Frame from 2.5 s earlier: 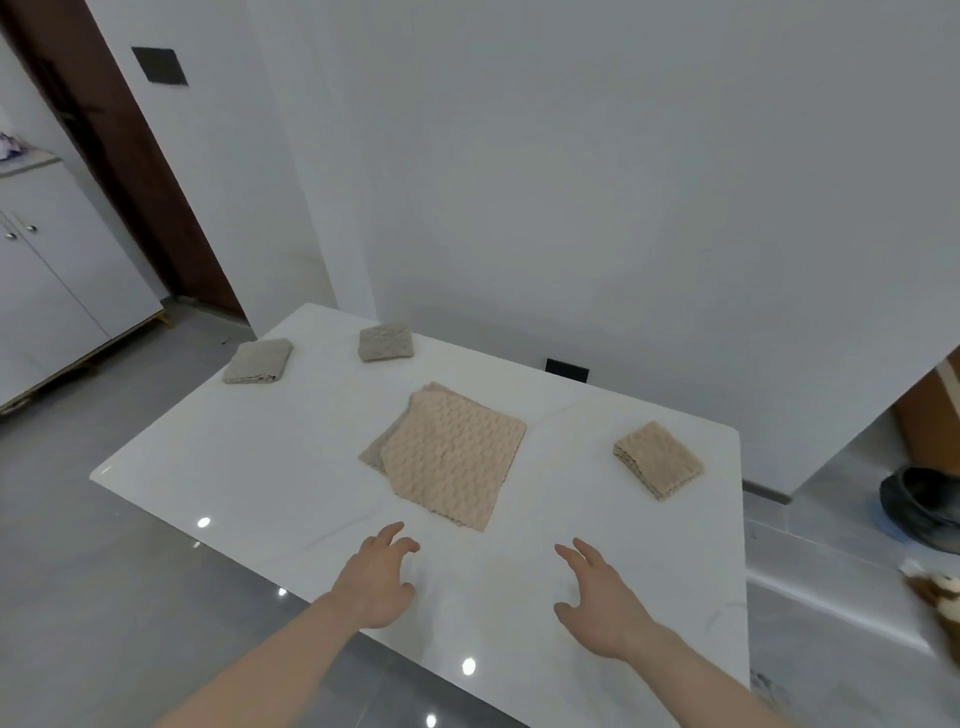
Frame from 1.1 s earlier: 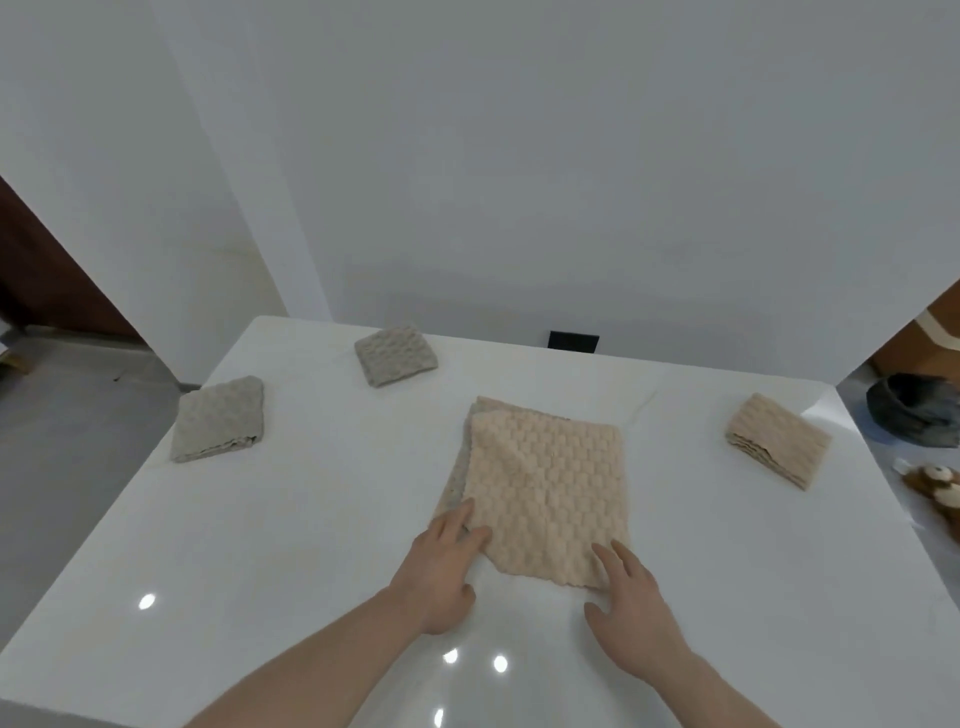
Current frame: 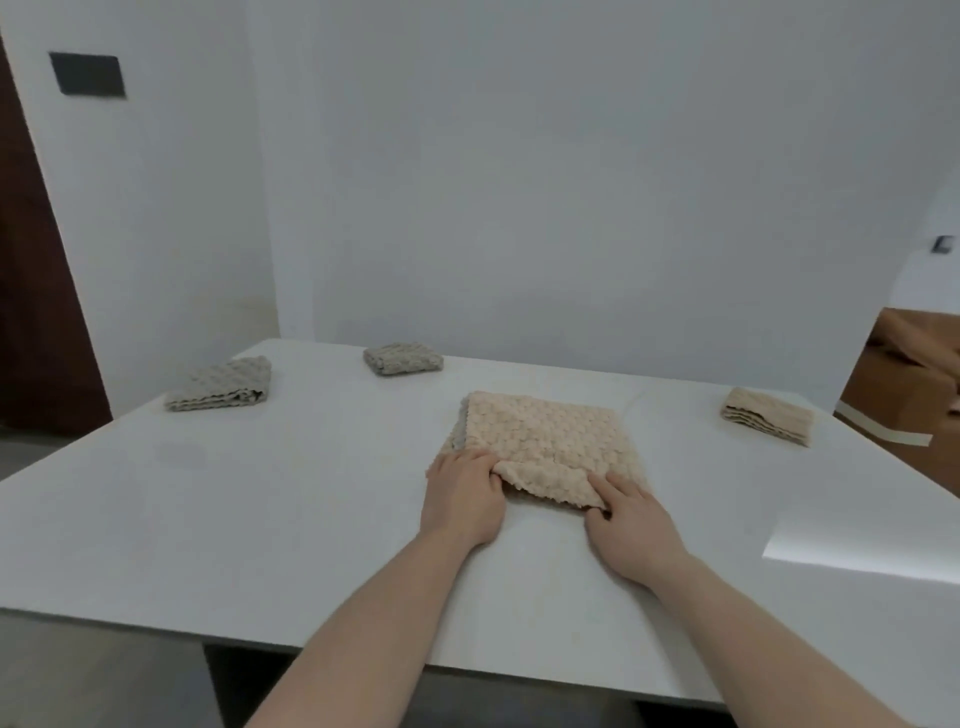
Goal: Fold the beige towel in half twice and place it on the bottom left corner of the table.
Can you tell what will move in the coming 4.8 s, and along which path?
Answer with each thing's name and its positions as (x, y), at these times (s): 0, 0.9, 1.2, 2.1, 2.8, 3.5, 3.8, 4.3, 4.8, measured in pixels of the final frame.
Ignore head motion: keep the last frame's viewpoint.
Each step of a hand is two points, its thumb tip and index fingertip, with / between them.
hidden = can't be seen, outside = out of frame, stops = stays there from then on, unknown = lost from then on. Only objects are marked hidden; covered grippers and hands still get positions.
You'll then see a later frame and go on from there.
beige textured towel: (549, 444) (551, 435) (553, 434) (558, 461) (565, 498) (548, 531) (551, 537) (552, 569) (549, 569)
left hand: (489, 469)/(501, 465) (475, 460)/(492, 444) (461, 456)/(481, 434) (464, 488)/(481, 485) (435, 309)/(421, 320) (448, 408)/(454, 423) (458, 419)/(445, 460) (431, 543)/(447, 550) (446, 587)/(433, 570)
right hand: (595, 505)/(593, 470) (628, 488)/(612, 479) (646, 481)/(637, 469) (679, 504)/(671, 505) (734, 334)/(727, 354) (667, 440)/(651, 434) (676, 471)/(660, 466) (684, 577)/(685, 583) (695, 650)/(697, 653)

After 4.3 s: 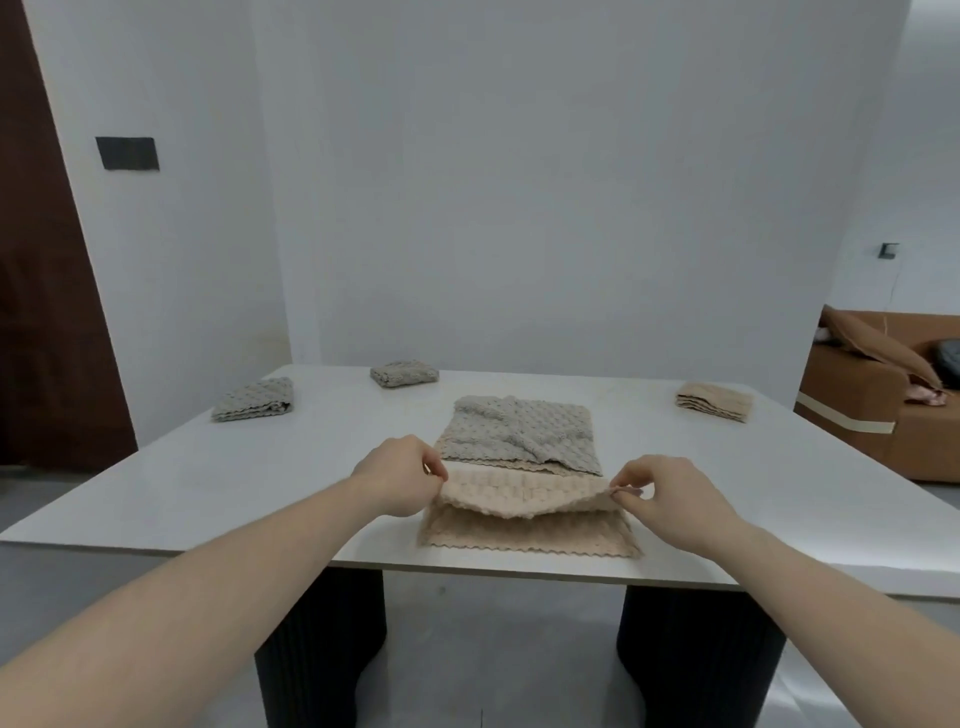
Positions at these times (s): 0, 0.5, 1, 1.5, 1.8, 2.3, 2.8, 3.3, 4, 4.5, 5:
beige textured towel: (530, 510) (526, 511) (534, 513) (525, 507) (525, 500) (516, 497) (517, 496) (521, 497) (525, 489) (483, 487) (473, 485)
left hand: (435, 480)/(447, 484) (448, 512)/(438, 501) (504, 501)/(497, 475) (507, 498)/(489, 466) (508, 488)/(489, 459) (479, 483)/(462, 457) (462, 487)/(452, 458) (462, 487)/(453, 457) (458, 484)/(449, 452) (438, 465)/(439, 468) (449, 469)/(444, 480)
right hand: (614, 492)/(615, 496) (623, 539)/(624, 540) (571, 508)/(571, 482) (553, 491)/(567, 467) (550, 483)/(563, 460) (552, 484)/(564, 459) (584, 473)/(586, 469) (600, 475)/(602, 476) (595, 452)/(603, 431) (499, 424)/(514, 404) (508, 463)/(504, 451)

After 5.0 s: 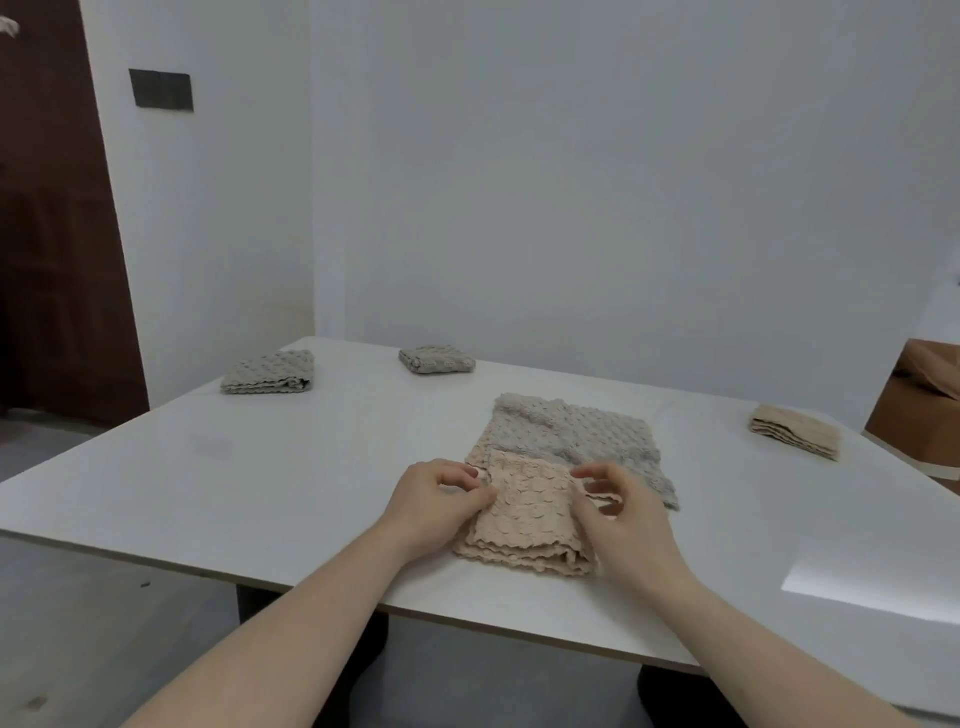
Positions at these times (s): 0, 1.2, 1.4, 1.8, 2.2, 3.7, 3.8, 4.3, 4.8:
beige textured towel: (528, 513) (541, 519) (529, 516) (524, 515) (521, 514) (559, 446) (556, 422) (442, 376) (340, 378)
left hand: (497, 489)/(490, 501) (522, 524)/(513, 473) (516, 523)/(510, 474) (511, 513)/(499, 468) (482, 505)/(470, 471) (483, 462)/(476, 441) (471, 441)/(485, 420) (378, 374)/(405, 358) (276, 378)/(314, 369)
right hand: (576, 491)/(572, 475) (584, 481)/(594, 452) (549, 518)/(553, 473) (549, 524)/(559, 484) (552, 525)/(574, 485) (600, 446)/(593, 417) (597, 431)/(590, 392) (481, 392)/(480, 360) (379, 384)/(394, 359)

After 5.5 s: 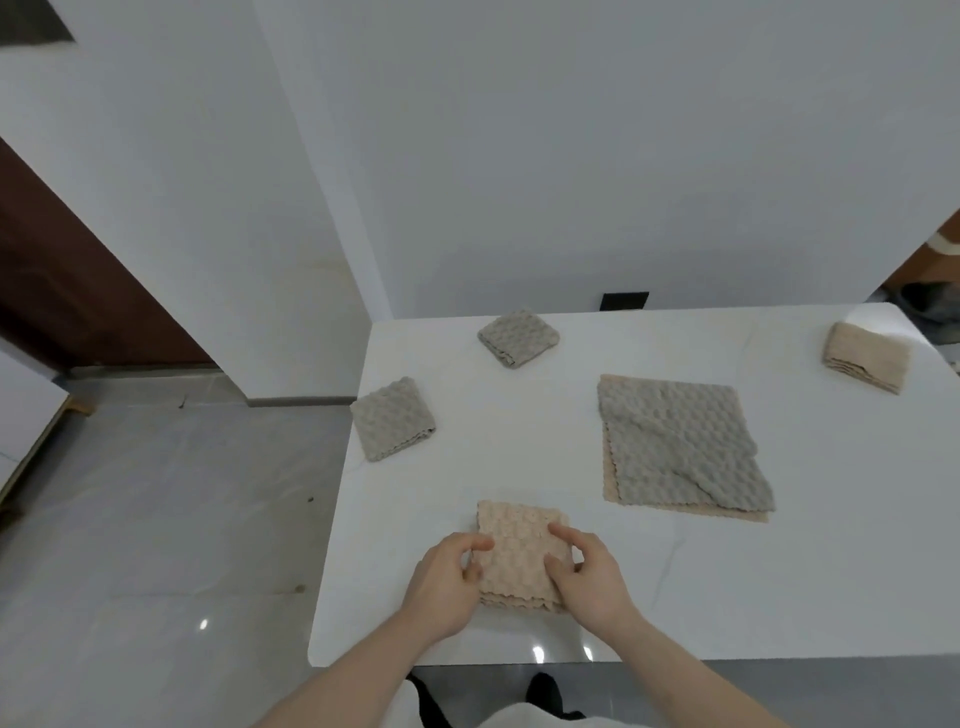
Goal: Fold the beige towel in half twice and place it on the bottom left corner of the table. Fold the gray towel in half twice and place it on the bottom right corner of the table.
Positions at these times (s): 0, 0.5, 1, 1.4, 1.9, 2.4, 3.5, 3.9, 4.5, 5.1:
beige textured towel: (521, 554) (460, 551) (488, 570) (504, 552) (492, 601) (480, 594) (477, 601) (486, 597) (479, 605) (478, 595)
left hand: (473, 559)/(490, 542) (399, 548)/(422, 523) (435, 572)/(456, 541) (458, 572)/(473, 537) (435, 576)/(460, 572) (432, 515)/(441, 500) (387, 559)/(403, 525) (321, 602)/(343, 563) (380, 635)/(404, 592) (497, 667)/(494, 637)
right hand: (547, 557)/(548, 527) (466, 556)/(477, 525) (490, 585)/(510, 548) (516, 557)/(523, 523) (510, 597)/(516, 586) (485, 604)/(484, 558) (463, 636)/(473, 580) (426, 652)/(460, 592) (467, 672)/(498, 610) (627, 673)/(626, 614)

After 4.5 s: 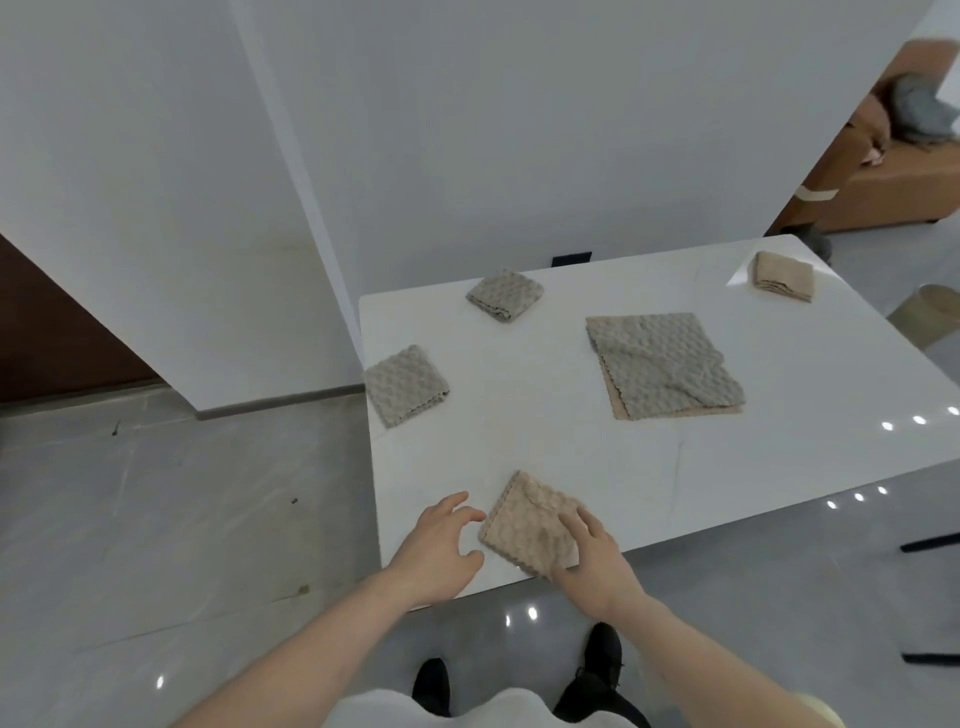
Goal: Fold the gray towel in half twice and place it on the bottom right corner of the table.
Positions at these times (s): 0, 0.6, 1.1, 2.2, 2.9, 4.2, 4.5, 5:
gray textured towel: (662, 363) (662, 363) (662, 363) (662, 363) (661, 369) (669, 372) (675, 374) (676, 376)
left hand: (477, 546)/(485, 509) (573, 557)/(558, 540) (635, 501)/(620, 468) (687, 421)/(670, 402) (663, 416)/(651, 394) (656, 417)/(663, 416) (660, 418)/(665, 414) (671, 416)/(675, 425)
right hand: (554, 563)/(563, 512) (680, 531)/(665, 492) (705, 516)/(691, 476) (748, 407)/(730, 385) (719, 402)/(712, 392) (737, 397)/(736, 399) (747, 398)/(748, 402) (724, 414)/(726, 413)

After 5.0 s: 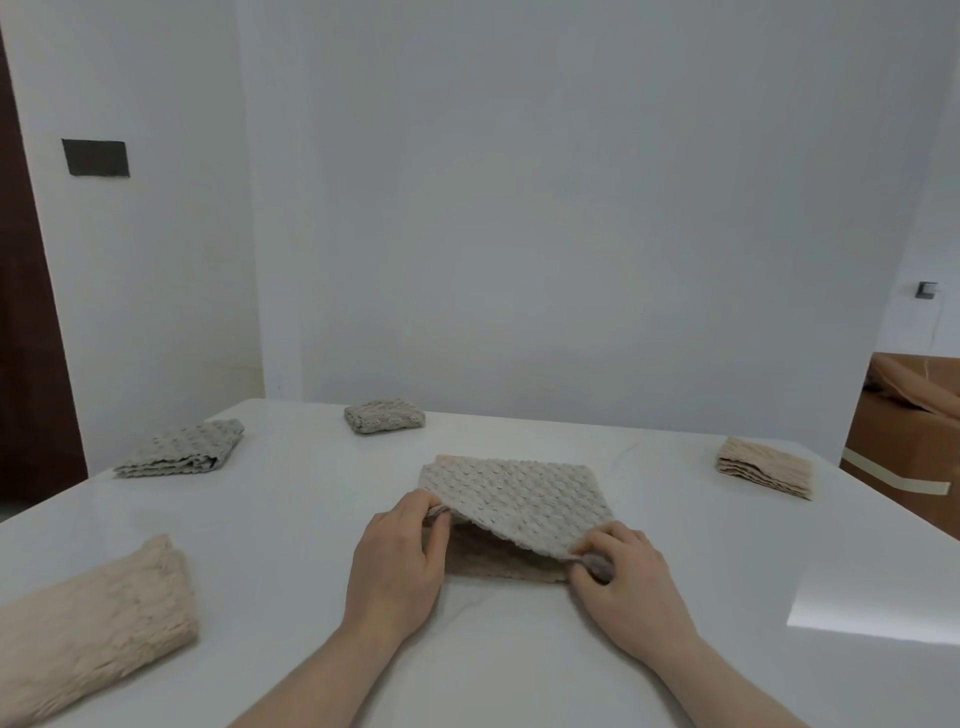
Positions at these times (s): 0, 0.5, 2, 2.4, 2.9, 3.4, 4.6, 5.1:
gray textured towel: (518, 503) (514, 503) (542, 644) (533, 595) (535, 617) (533, 654) (552, 644) (541, 633)
left hand: (441, 515)/(438, 527) (425, 527)/(427, 534) (416, 471)/(415, 500) (426, 453)/(432, 468) (412, 515)/(423, 524) (390, 625)/(386, 631) (524, 627)/(516, 571) (543, 625)/(511, 557)
right hand: (571, 568)/(574, 566) (618, 561)/(611, 561) (643, 495)/(643, 499) (646, 477)/(643, 479) (660, 530)/(656, 533) (697, 690)/(701, 695) (602, 631)/(608, 577) (572, 622)/(601, 562)

